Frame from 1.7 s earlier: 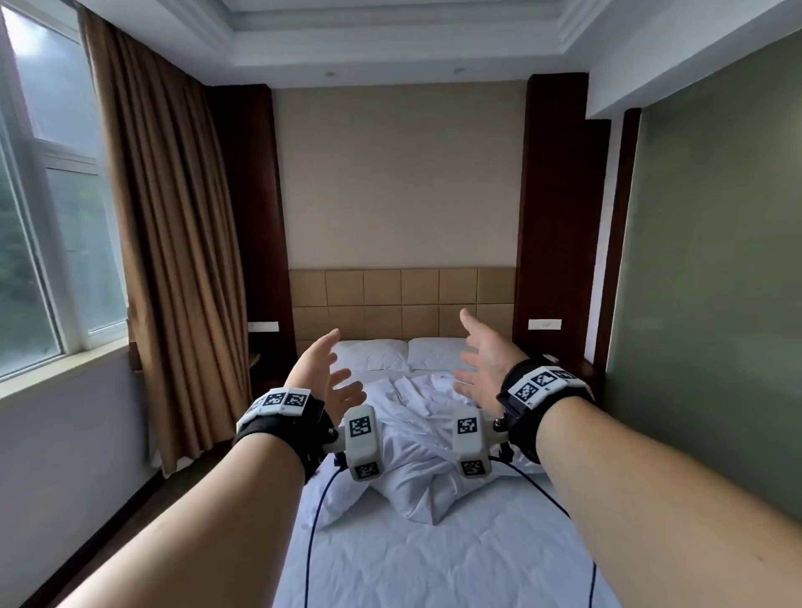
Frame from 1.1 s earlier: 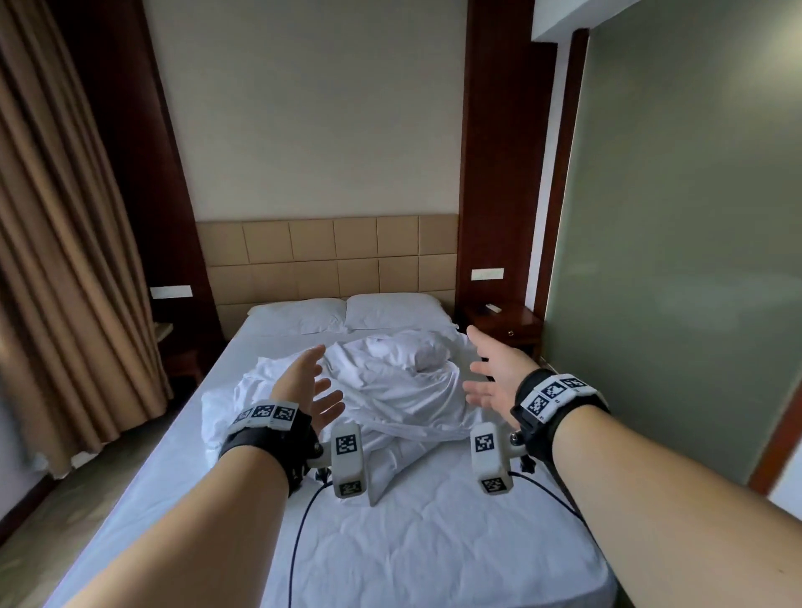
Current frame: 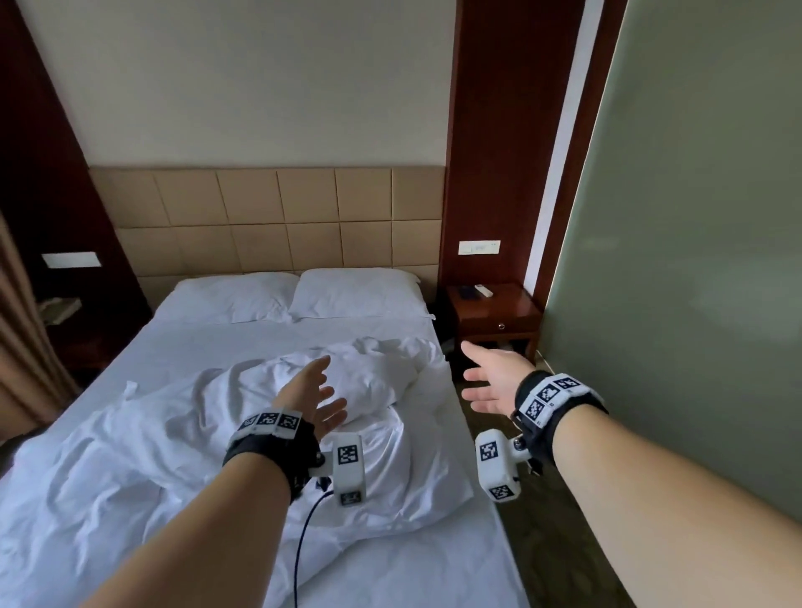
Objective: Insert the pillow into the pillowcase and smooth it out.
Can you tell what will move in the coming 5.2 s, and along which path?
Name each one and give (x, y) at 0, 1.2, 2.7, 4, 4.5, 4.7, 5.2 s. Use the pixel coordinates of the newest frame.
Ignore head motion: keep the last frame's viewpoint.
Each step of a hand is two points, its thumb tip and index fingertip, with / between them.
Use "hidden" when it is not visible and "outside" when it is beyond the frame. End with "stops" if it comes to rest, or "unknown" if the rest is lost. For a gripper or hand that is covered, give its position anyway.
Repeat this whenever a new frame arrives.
white duvet: (238, 420) (238, 420) (320, 394) (319, 391) (310, 391) (308, 388) (341, 363)
left hand: (332, 359)/(331, 378) (331, 457)/(327, 480) (387, 361)/(384, 374) (413, 328)/(399, 331) (355, 330)/(360, 344) (376, 318)/(370, 325) (423, 312)/(414, 320)
right hand: (459, 341)/(467, 354) (408, 390)/(419, 396) (374, 309)/(369, 320) (383, 291)/(383, 293) (422, 328)/(420, 329) (425, 329)/(421, 331) (380, 303)/(369, 311)

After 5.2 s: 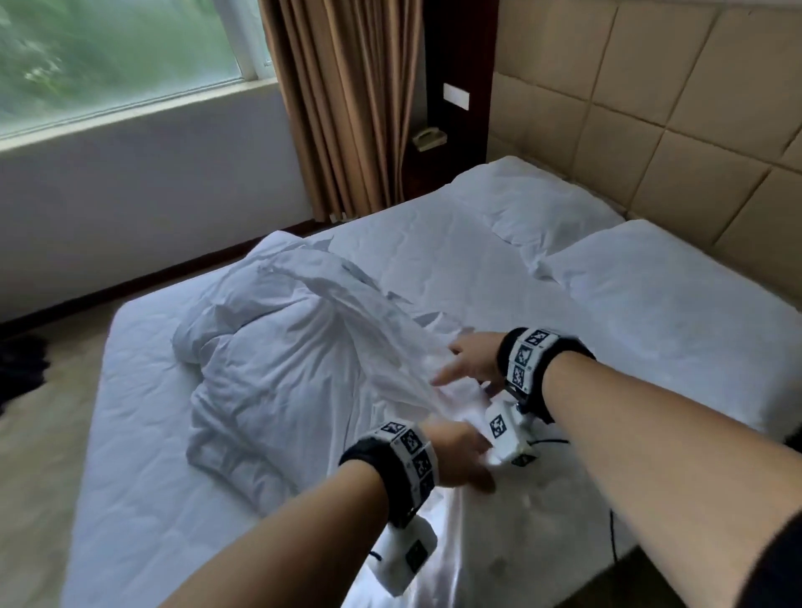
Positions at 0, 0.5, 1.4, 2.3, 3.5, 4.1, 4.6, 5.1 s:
white duvet: (345, 389) (382, 406) (411, 551) (556, 509) (547, 513) (570, 567) outside outside
left hand: (493, 480)/(474, 466) (379, 349)/(370, 389) outside (764, 563)/(705, 560) (761, 540)/(738, 561) outside outside outside
right hand: (427, 382)/(439, 370) (507, 435)/(493, 433) (603, 495)/(613, 469) outside outside outside outside outside

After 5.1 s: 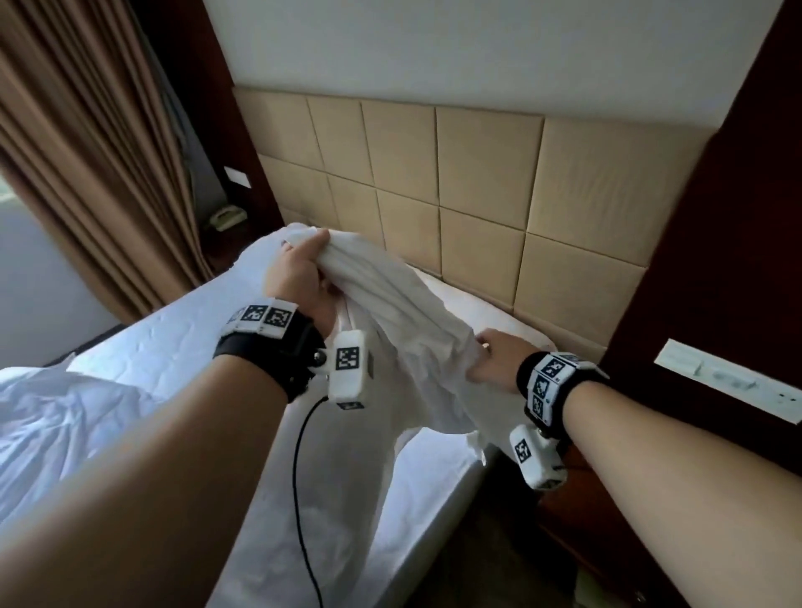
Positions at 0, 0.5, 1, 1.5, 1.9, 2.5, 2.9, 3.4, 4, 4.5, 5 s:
white duvet: (338, 451) (337, 405) (385, 414) (391, 395) (445, 394) (437, 367) (465, 334) (498, 329) (468, 363) (470, 329) (475, 356)
left hand: (328, 234)/(336, 243) (327, 269)/(334, 287) (368, 351)/(369, 360) (372, 345)/(377, 364) (437, 327)/(441, 335) (426, 263)/(427, 277) (449, 244)/(447, 257) (511, 246)/(509, 264) (452, 324)/(437, 327) (475, 267)/(466, 272) (475, 297)/(447, 277)
right hand: (464, 372)/(473, 351) (431, 305)/(431, 309) (469, 319)/(482, 327) (415, 326)/(417, 323) (467, 341)/(449, 324) (503, 304)/(503, 305) (528, 270)/(528, 271) (565, 285)/(566, 288) (511, 320)/(531, 314) (539, 300)/(540, 312) (534, 346)/(554, 381)

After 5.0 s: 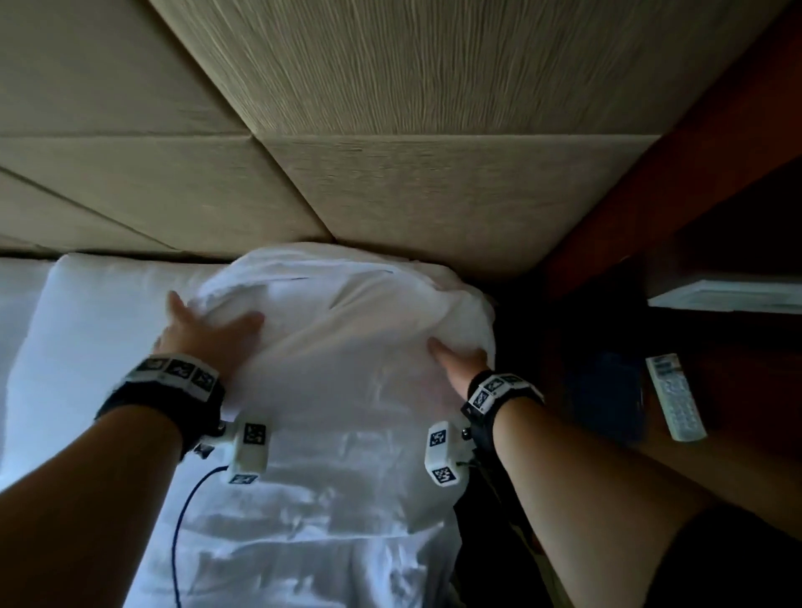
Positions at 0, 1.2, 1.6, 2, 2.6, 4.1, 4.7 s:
white duvet: (338, 439) (321, 517) (287, 579) (298, 552) (319, 508) (321, 504) outside
left hand: (263, 316)/(175, 296) (283, 450)/(247, 452) (235, 573)/(187, 559) (275, 587)/(194, 519) (260, 447)/(247, 421) (201, 401)/(171, 379) unknown
right hand: (425, 334)/(473, 347) (300, 315)/(322, 256) (278, 377)/(311, 378) (372, 291)/(382, 286) (333, 289)/(366, 305) (383, 321)/(385, 318) outside

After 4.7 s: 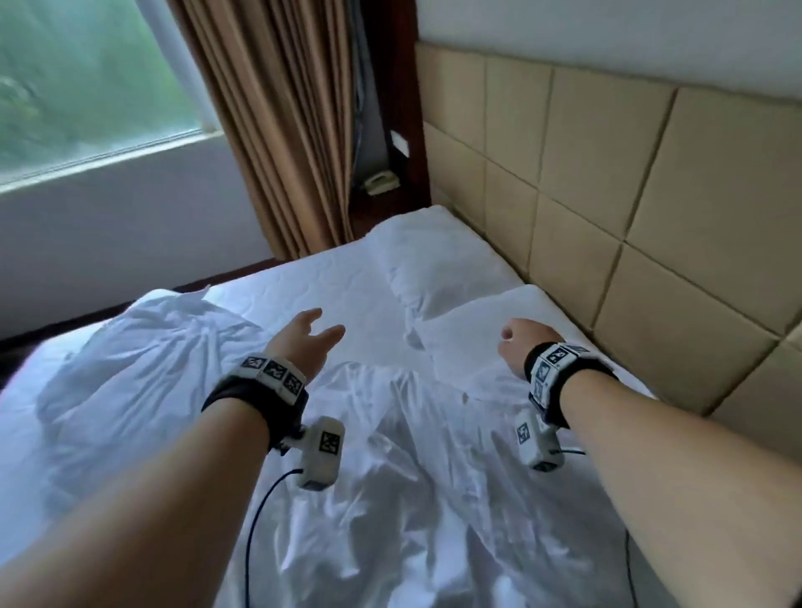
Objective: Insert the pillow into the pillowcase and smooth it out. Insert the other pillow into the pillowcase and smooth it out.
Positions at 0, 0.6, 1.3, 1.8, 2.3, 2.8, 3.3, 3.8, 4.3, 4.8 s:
left hand: (340, 325)/(319, 311) outside outside outside outside outside outside outside outside outside
right hand: (506, 341)/(506, 338) (11, 481)/(46, 469) outside outside outside outside outside outside outside outside

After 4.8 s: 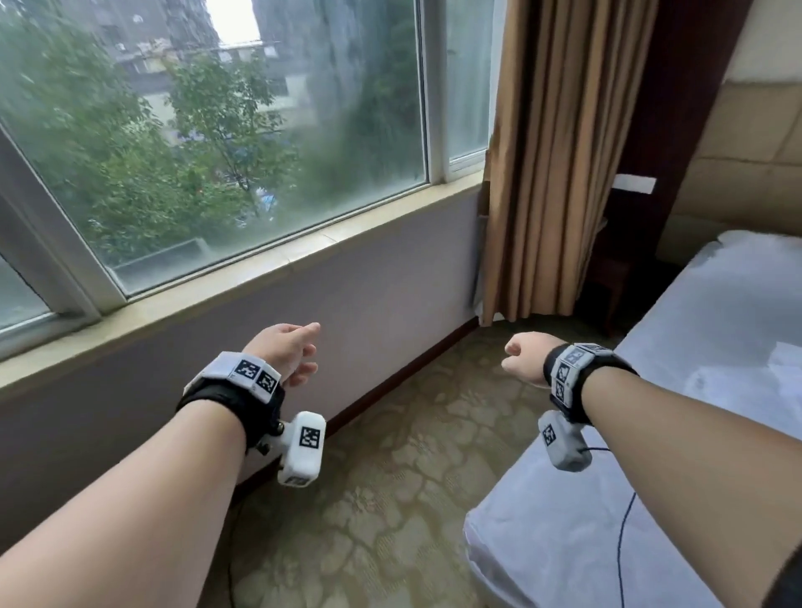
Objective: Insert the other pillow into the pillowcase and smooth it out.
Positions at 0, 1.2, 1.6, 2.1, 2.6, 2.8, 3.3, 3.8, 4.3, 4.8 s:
white duvet: (758, 395) (758, 395) (758, 395) (758, 395) (758, 395) (758, 395) outside outside outside outside
left hand: (318, 322)/(315, 333) (468, 194)/(466, 199) (566, 192)/(566, 196) (691, 198)/(688, 200) outside outside outside outside outside (782, 215)/(778, 224)
right hand: (506, 362)/(508, 355) (550, 243)/(554, 249) (617, 240)/(621, 248) (756, 266)/(753, 276) outside outside outside outside outside (758, 217)/(763, 234)

